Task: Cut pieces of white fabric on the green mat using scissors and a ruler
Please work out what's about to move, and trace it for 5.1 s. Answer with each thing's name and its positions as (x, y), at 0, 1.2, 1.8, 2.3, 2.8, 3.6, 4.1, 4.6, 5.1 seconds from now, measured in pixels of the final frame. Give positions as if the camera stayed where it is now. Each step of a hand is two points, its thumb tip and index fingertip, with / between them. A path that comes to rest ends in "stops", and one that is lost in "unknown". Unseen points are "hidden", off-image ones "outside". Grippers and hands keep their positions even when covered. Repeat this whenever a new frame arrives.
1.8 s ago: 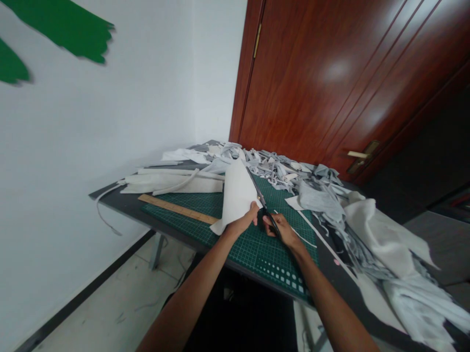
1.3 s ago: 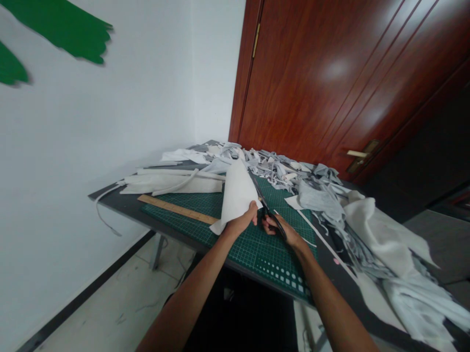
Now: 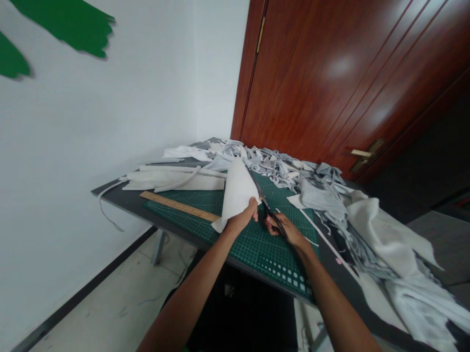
black scissors: (265, 202) (264, 203) (265, 203) (264, 203) (265, 202) (274, 192) (287, 187) (311, 187) (312, 191)
white fabric piece: (238, 193) (237, 194) (237, 192) (237, 193) (237, 192) (242, 192) (258, 206) (258, 229) (256, 231)
left hand: (256, 196)/(253, 218) (254, 195)/(253, 217) (254, 194)/(252, 217) (253, 195)/(252, 216) (254, 195)/(252, 217) (258, 197)/(253, 218) (274, 218)/(262, 235) (302, 267)/(293, 305) (281, 207)/(280, 195)
right hand: (267, 218)/(274, 232) (266, 218)/(271, 229) (267, 219)/(272, 229) (267, 219)/(275, 231) (266, 216)/(274, 230) (272, 208)/(276, 218) (281, 202)/(283, 214) (289, 198)/(285, 208) (279, 205)/(286, 209)

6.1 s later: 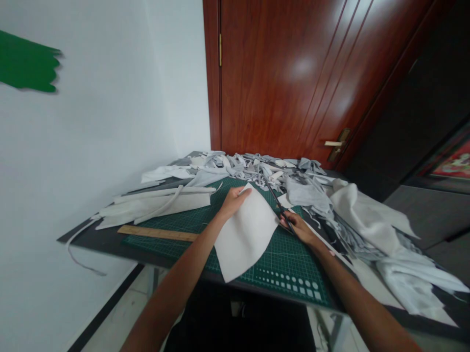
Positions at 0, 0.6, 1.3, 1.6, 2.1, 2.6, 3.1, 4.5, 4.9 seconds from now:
white fabric piece: (245, 233) (244, 241) (247, 242) stops
left hand: (253, 189)/(253, 194) (258, 196)/(258, 203) (257, 196)/(252, 205) stops

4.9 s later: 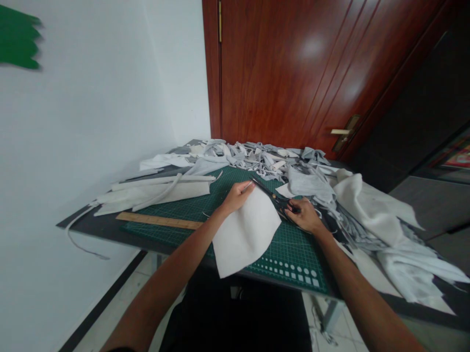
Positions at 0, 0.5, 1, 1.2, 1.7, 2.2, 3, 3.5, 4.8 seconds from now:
black scissors: (277, 199) (282, 198) (277, 198) (278, 199) (277, 198) (283, 190) (277, 199) stops

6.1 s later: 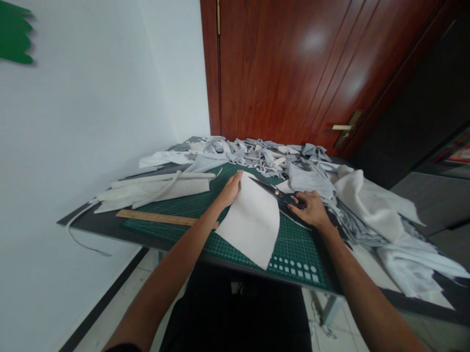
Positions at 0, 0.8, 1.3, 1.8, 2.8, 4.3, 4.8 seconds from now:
white fabric piece: (252, 220) (254, 217) (251, 227) (251, 231) (245, 233) hidden (241, 239)
left hand: (243, 170)/(248, 180) (254, 181)/(251, 184) (258, 189)/(252, 191) (257, 191)/(255, 190) (257, 191)/(250, 190) unknown

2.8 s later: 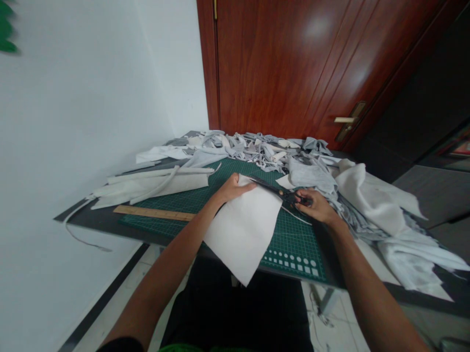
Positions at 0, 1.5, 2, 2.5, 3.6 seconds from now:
black scissors: (283, 194) (280, 196) (280, 196) (283, 188) (312, 176)
white fabric piece: (245, 228) hidden (241, 234) (242, 233) (252, 193)
right hand: (294, 204)/(301, 205) (292, 204)/(300, 205) (291, 204)/(301, 205) (291, 198)/(302, 203) (295, 185)/(292, 194)

